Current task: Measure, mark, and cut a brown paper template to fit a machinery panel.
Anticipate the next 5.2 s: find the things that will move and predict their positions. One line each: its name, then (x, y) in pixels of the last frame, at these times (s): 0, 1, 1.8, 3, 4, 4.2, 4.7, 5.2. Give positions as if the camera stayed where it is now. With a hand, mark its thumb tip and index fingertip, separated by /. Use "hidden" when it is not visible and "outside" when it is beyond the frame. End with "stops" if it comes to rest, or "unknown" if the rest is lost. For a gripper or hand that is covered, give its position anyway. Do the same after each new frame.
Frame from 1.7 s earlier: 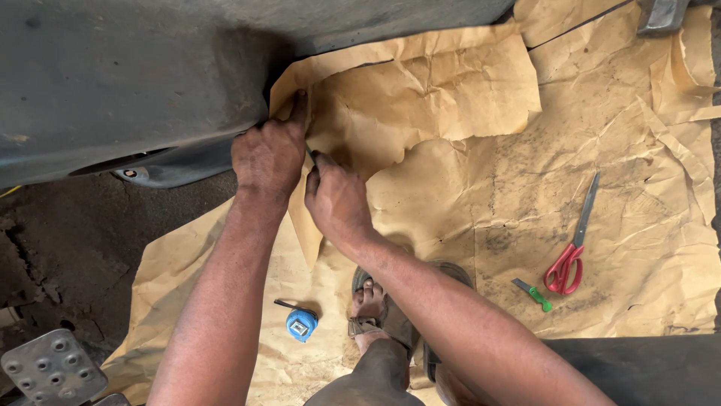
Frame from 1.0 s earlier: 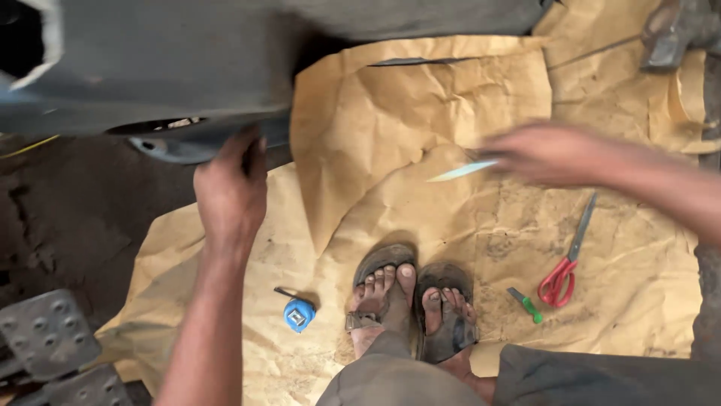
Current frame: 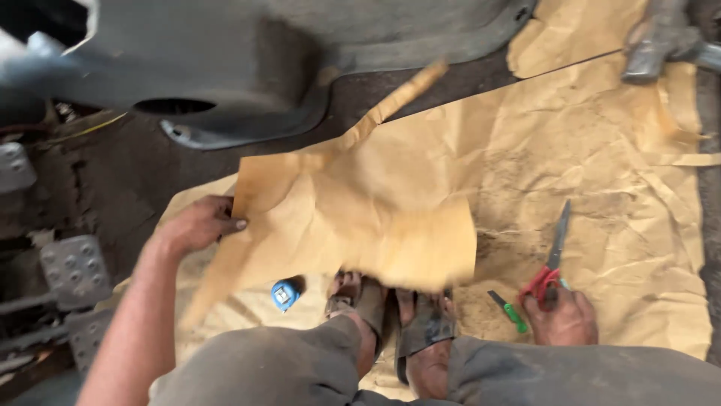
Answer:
brown paper template: (338, 226) (277, 190) (283, 181) (304, 184) (315, 158) (326, 154) (334, 152) (343, 148)
red-handled scissors: (552, 267) (401, 219) (390, 227) (401, 215) (439, 218) (446, 213) stops
left hand: (241, 221)/(240, 213) (249, 198)/(243, 184) (246, 210)/(250, 196) (256, 215)/(263, 196) (258, 190)/(267, 169) (259, 172)/(270, 146) (259, 161)/(275, 139) (265, 158)/(279, 140)
right hand: (529, 299)/(548, 297) (426, 256)/(435, 240) (411, 288)/(399, 255) (415, 276)/(411, 238) (469, 278)/(458, 242) (475, 275)/(466, 238) (482, 277)/(467, 239) (487, 276)/(472, 237)

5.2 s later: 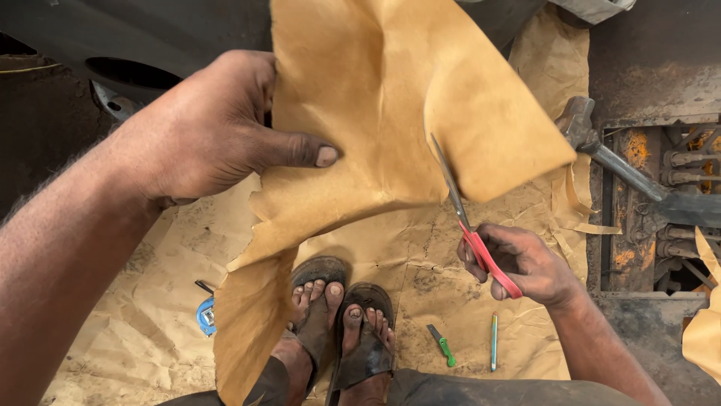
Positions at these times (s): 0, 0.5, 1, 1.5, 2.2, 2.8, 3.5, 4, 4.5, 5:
brown paper template: (366, 152) (371, 155) (377, 158) (386, 165) (396, 153) (398, 147) (397, 146) (396, 146) (412, 142) (411, 139)
red-handled scissors: (467, 230) (476, 223) (474, 222) (475, 222) (483, 209) (484, 209) (490, 212) (485, 212) (489, 205) (484, 203)
left hand: (326, 148)/(331, 131) (336, 153)/(337, 136) (338, 160)/(345, 140) (357, 173)/(370, 144) (369, 174)/(370, 152) (368, 177)/(373, 156) (372, 176)/(390, 119) (367, 182)/(388, 128) (383, 151)/(393, 132) (383, 152)/(391, 128)
right hand: (497, 297)/(470, 258) (512, 295)/(477, 252) (509, 296)/(476, 252) (516, 297)/(473, 251) (513, 290)/(475, 252) (510, 293)/(472, 247) (507, 292)/(463, 220) (498, 289)/(468, 217) (510, 288)/(468, 219) (486, 284)/(471, 220)

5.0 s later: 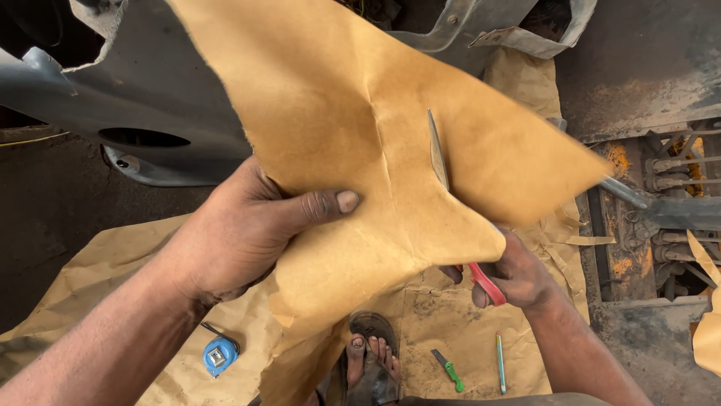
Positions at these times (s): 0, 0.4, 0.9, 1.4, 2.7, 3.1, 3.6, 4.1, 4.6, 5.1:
brown paper template: (372, 180) (374, 184) (386, 193) (382, 192) (398, 201) (390, 221) (308, 247) (53, 345) outside (117, 250)
red-handled scissors: (457, 226) (460, 222) (462, 210) (460, 206) (456, 140) (436, 150) (366, 197) (401, 256) (483, 299) (483, 299)
brown paper offcut with thin tail: hidden hidden hidden hidden hidden hidden (322, 202) (322, 202) (322, 202) (388, 188)
left hand: (346, 195)/(355, 172) (356, 203)/(367, 172) (366, 218)/(374, 191) (368, 218)/(365, 184) (385, 243)/(391, 216) (373, 258)/(377, 224) (300, 286)/(311, 257) outside outside (122, 269)/(105, 244)
right hand: (471, 303)/(449, 243) (480, 291)/(452, 235) (481, 278)/(461, 238) (480, 277)/(457, 234) (455, 265)/(444, 213) (445, 248)/(424, 201) (407, 265)/(379, 221) (444, 279)/(419, 254) (426, 272)/(425, 250) (397, 202)/(407, 168)

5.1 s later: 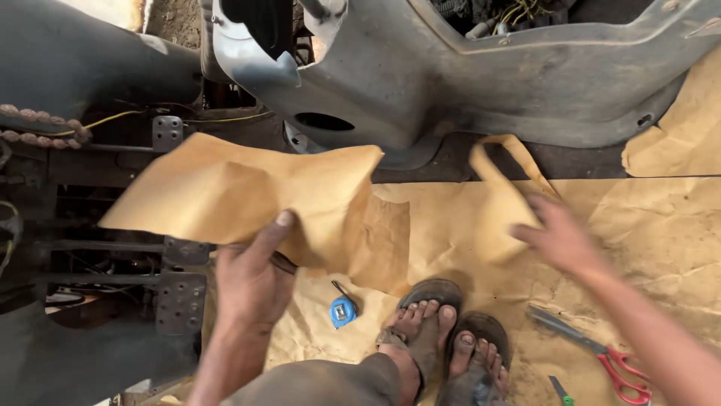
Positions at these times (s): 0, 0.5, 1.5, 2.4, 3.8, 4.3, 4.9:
brown paper template: (282, 203) (454, 221) (513, 209) (496, 197) (518, 202) (504, 200) (495, 205)
brown paper offcut with thin tail: (502, 212) outside stops
left hand: (283, 218)/(274, 196) (392, 216)/(405, 205) (508, 242)/(503, 203) (484, 242)/(494, 188) (483, 242)/(492, 193) (481, 241)/(487, 191) (488, 248)/(489, 193)
right hand: (508, 228)/(526, 197) (677, 356)/(666, 301) (589, 213)/(622, 195) (611, 208)/(622, 201) (528, 240)/(548, 198) (542, 244)/(548, 203) (502, 234)/(520, 196)

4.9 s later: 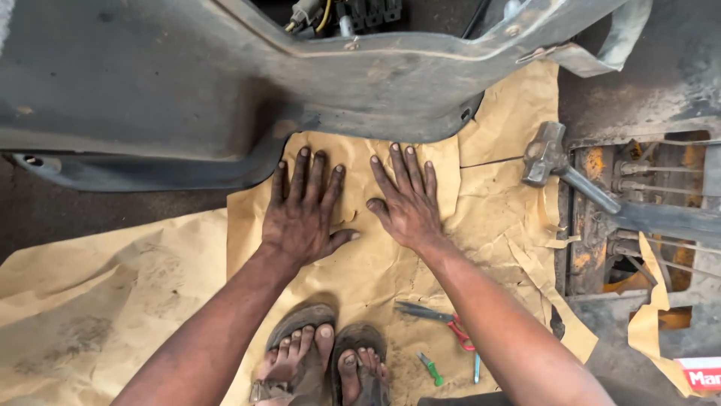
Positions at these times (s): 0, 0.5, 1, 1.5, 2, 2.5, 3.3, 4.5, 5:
left hand: (354, 227)/(340, 165) (345, 202)/(337, 159) (350, 203)/(337, 160) (352, 203)/(339, 158) (352, 204)/(336, 157) (351, 202)/(337, 154) (313, 235)/(273, 190) (279, 279)/(232, 225) (254, 307)/(197, 259)
right hand: (365, 203)/(374, 158) (376, 197)/(389, 154) (388, 188)/(417, 148) (368, 200)/(381, 158) (381, 194)/(405, 151) (343, 196)/(350, 155) (320, 195)/(324, 146) stops

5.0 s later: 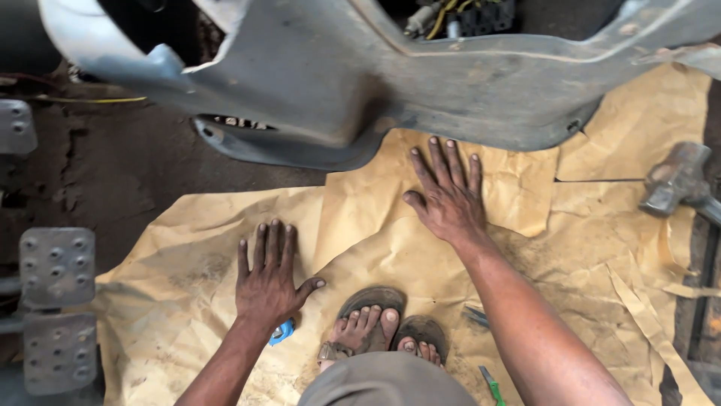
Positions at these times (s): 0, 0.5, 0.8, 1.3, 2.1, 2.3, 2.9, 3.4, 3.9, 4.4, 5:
left hand: (324, 280)/(289, 227) (305, 286)/(263, 251) (310, 297)/(272, 260) (384, 194)/(393, 164) (409, 194)/(420, 172) (403, 196)/(438, 168) (436, 211)/(436, 168) (434, 217)/(433, 172) (431, 203)/(439, 176) (453, 227)/(470, 181) (456, 210)/(466, 182)
right hand: (405, 196)/(414, 151) (393, 194)/(403, 150) (392, 197)/(402, 151) (412, 197)/(406, 161) (452, 220)/(469, 172) (476, 223)/(489, 179) (487, 222)/(500, 179) (485, 221)/(497, 178) (493, 228)/(510, 182) (503, 246)/(500, 203) (530, 232)/(521, 217)

